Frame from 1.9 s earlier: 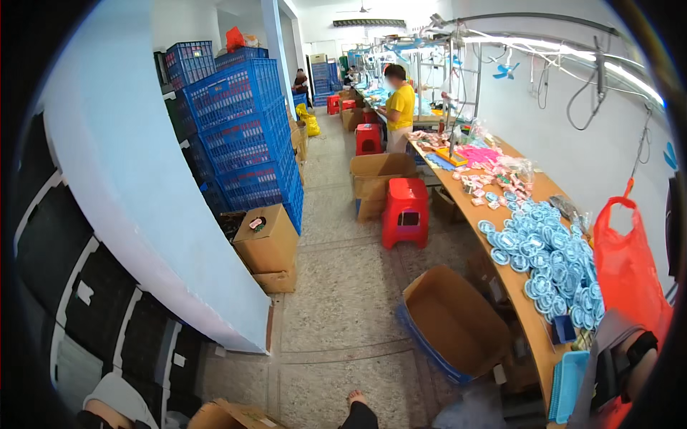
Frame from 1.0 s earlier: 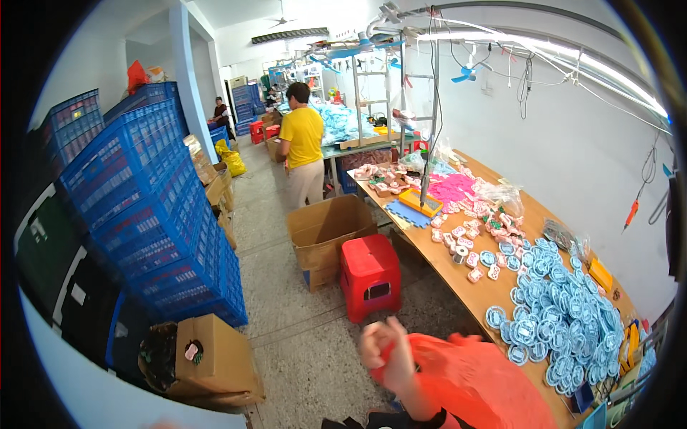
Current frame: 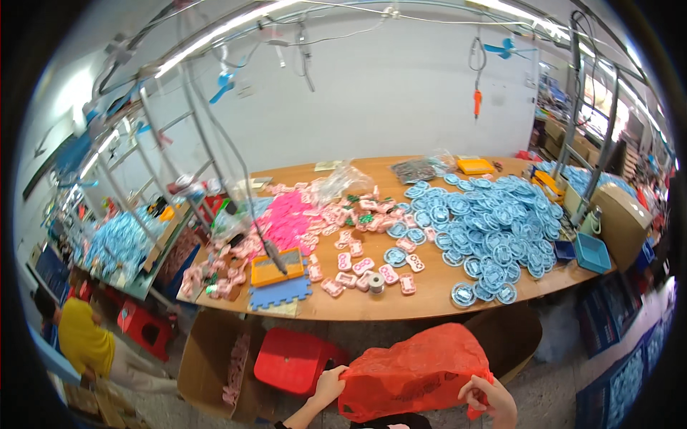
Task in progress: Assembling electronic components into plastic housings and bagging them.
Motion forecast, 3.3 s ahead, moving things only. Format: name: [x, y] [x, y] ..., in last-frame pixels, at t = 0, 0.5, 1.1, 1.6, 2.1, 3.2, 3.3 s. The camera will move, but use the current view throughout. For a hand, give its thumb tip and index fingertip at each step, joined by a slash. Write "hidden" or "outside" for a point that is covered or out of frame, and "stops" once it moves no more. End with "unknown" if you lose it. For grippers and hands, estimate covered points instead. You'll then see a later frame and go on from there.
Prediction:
red plastic bag: [416, 373] [411, 363] [384, 337] [312, 314] [262, 308] stops
left hand: [344, 379]/[349, 369] [358, 363]/[358, 351] [329, 336]/[345, 330] [272, 313]/[279, 313] [229, 295]/[229, 282] [215, 273]/[238, 280] [222, 284]/[246, 295]
right hand: [479, 375]/[465, 398] [482, 370]/[474, 362] [435, 349]/[429, 347] [358, 307]/[358, 304] [272, 322]/[276, 304] [264, 337]/[262, 309] [263, 334]/[262, 305]

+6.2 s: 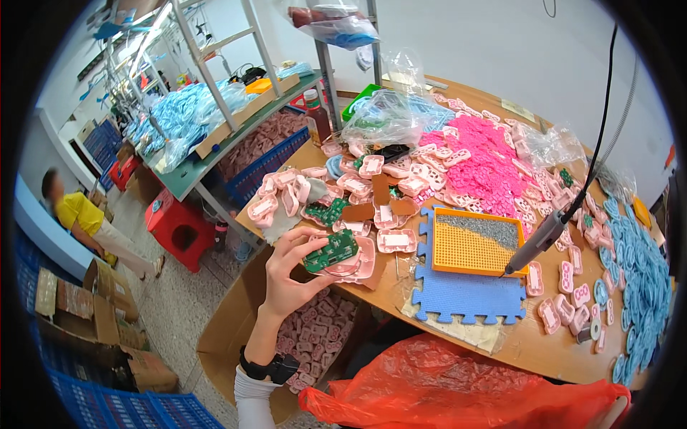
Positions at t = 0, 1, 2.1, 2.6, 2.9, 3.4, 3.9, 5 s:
red plastic bag: [462, 391] [457, 373] [499, 374] [490, 398] [486, 378] [484, 352] [493, 362] [486, 372]
pink housing with green circuit board: [346, 257] [321, 240] stops
pink housing with circuit board: [396, 240] [400, 241] outside hidden hidden hidden hidden hidden
pink housing with brown circuit board: hidden hidden [379, 220] [379, 220] [379, 220] [383, 207] [387, 195] [360, 230]
left hand: [334, 274]/[324, 243] [392, 253]/[394, 233] outside/[502, 417] [391, 419]/[425, 391] [361, 245]/[368, 221] [385, 232]/[390, 225] [349, 194]/[357, 185] [353, 236]/[351, 224]

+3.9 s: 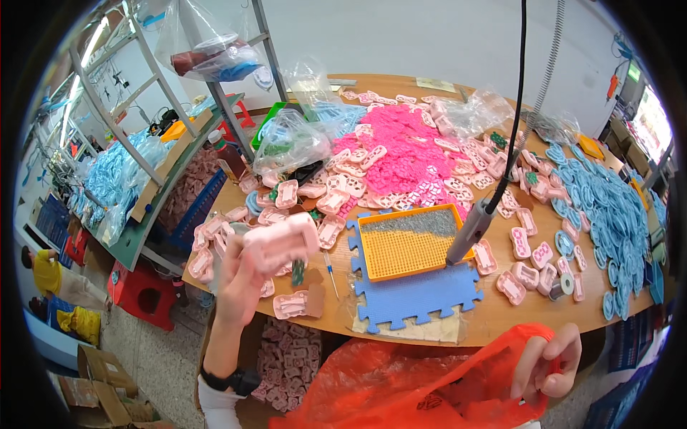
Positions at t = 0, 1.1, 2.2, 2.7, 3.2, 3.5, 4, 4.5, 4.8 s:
red plastic bag: [424, 386] [422, 394] [424, 355] [420, 358] [446, 374] [460, 378] [432, 351] [423, 357] [437, 370]
pink housing with brown circuit board: [281, 242] [284, 266] [298, 270] stops
pink housing with circuit board: [287, 193] [287, 193] [280, 193] [259, 179] [441, 422] [416, 373] hidden hidden hidden
pink housing with circuit board: [333, 201] [333, 201] [333, 201] [333, 201] [333, 201] [333, 201] [331, 208] [378, 246] [424, 382]
left hand: [248, 251]/[255, 236] [280, 273]/[274, 263] [285, 204]/[267, 199] [257, 178]/[255, 171] outside/[462, 388] [400, 420]/[426, 385] [334, 225]/[325, 206] [322, 291]/[347, 226] [412, 401]/[430, 372]
right hand: [539, 387]/[547, 354] [568, 415]/[564, 391] [546, 353]/[553, 314] [544, 363]/[548, 327] [528, 388]/[535, 343] [533, 408]/[544, 382] [537, 387]/[543, 359] [531, 377]/[533, 344] [538, 395]/[546, 362]

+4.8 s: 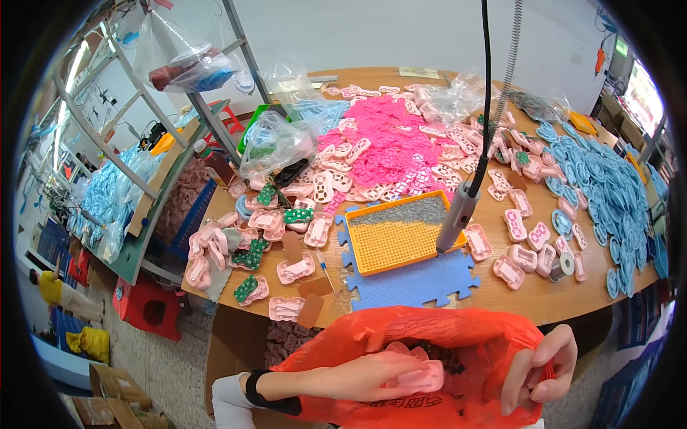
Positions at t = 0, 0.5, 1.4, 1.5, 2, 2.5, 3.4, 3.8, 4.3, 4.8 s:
red plastic bag: [424, 365] [414, 340] [404, 360] [401, 359] [398, 337] [395, 345] [395, 341] [394, 334] [396, 346] [391, 333]
pink housing with circuit board: [319, 230] [320, 230] [390, 375] [383, 367] hidden hidden hidden hidden hidden hidden
pink housing with circuit board: [265, 220] [265, 220] [265, 220] [265, 220] [268, 223] [270, 245] hidden hidden hidden hidden
pink housing with circuit board: hidden hidden hidden hidden hidden [273, 215] [277, 229] [260, 221] [354, 352] hidden
left hand: [411, 396]/[428, 366] [326, 250]/[312, 232] [376, 389]/[385, 361] [378, 373]/[385, 345] [273, 233]/[267, 230] [263, 280]/[266, 273] [280, 236]/[266, 217] [260, 222]/[252, 211] [347, 371]/[358, 345] [303, 205]/[298, 196]
right hand: [535, 390]/[539, 356] [526, 364]/[527, 329] [534, 368]/[534, 323] [530, 369]/[525, 330] [532, 344]/[528, 308] [530, 352]/[527, 317] [528, 349]/[524, 315] [526, 342]/[519, 307] [522, 352]/[518, 315] [524, 342]/[518, 310]

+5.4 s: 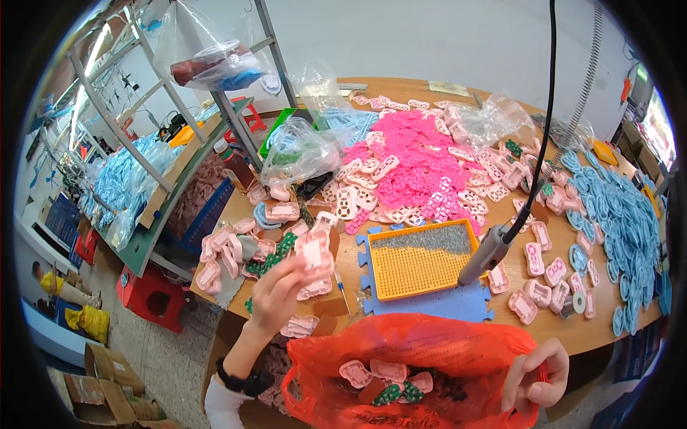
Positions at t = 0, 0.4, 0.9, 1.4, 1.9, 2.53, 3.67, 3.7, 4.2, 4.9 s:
pink housing with circuit board: [313, 253] [371, 415] hidden hidden hidden hidden hidden hidden hidden hidden
pink housing with circuit board: [282, 211] [282, 211] [282, 211] [281, 211] [255, 212] [374, 397] hidden hidden hidden hidden
pink housing with circuit board: hidden hidden hidden hidden [276, 216] [276, 216] [314, 348] [326, 358] hidden hidden
pink housing with circuit board: hidden [323, 240] [323, 240] [323, 240] [323, 240] [323, 240] [323, 240] [323, 240] [330, 237] [382, 353]
left hand: [302, 278]/[300, 274] [340, 422]/[349, 413] [323, 243]/[312, 224] [272, 215]/[277, 212] [242, 211]/[259, 207] [351, 387]/[373, 365] [297, 350]/[286, 342] [313, 370]/[300, 363] [341, 254]/[336, 249] [345, 369]/[348, 364]
right hand: [529, 389]/[526, 365] [521, 398]/[516, 374] [523, 392]/[519, 366] [523, 386]/[518, 357] [517, 388]/[512, 361] [522, 387]/[514, 359] [521, 382]/[513, 356] [521, 382]/[512, 357] [514, 384]/[507, 363] [528, 383]/[519, 366]

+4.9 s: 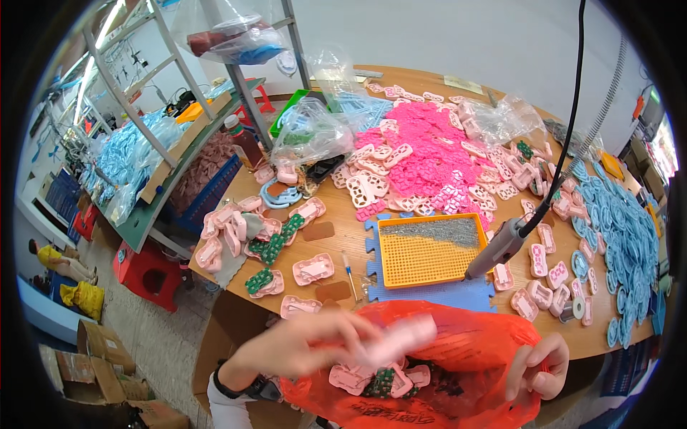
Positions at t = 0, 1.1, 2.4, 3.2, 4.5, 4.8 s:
red plastic bag: [419, 365] [416, 356] [405, 373] [397, 354] [401, 356] [396, 349]
pink housing with brown circuit board: [309, 210] [310, 191] [326, 244] [326, 238] stops
pink housing with green circuit board: hidden hidden [264, 233] [271, 219] [312, 261] [307, 259]
left hand: [352, 356]/[356, 352] [310, 201]/[313, 187] [323, 252]/[314, 225] [269, 236]/[272, 206] [304, 268]/[304, 246] [268, 230]/[276, 214]
right hand: [536, 379]/[529, 361] [528, 380]/[519, 362] [526, 385]/[519, 367] [523, 365]/[512, 346] [527, 366]/[516, 347] [519, 357]/[508, 338]

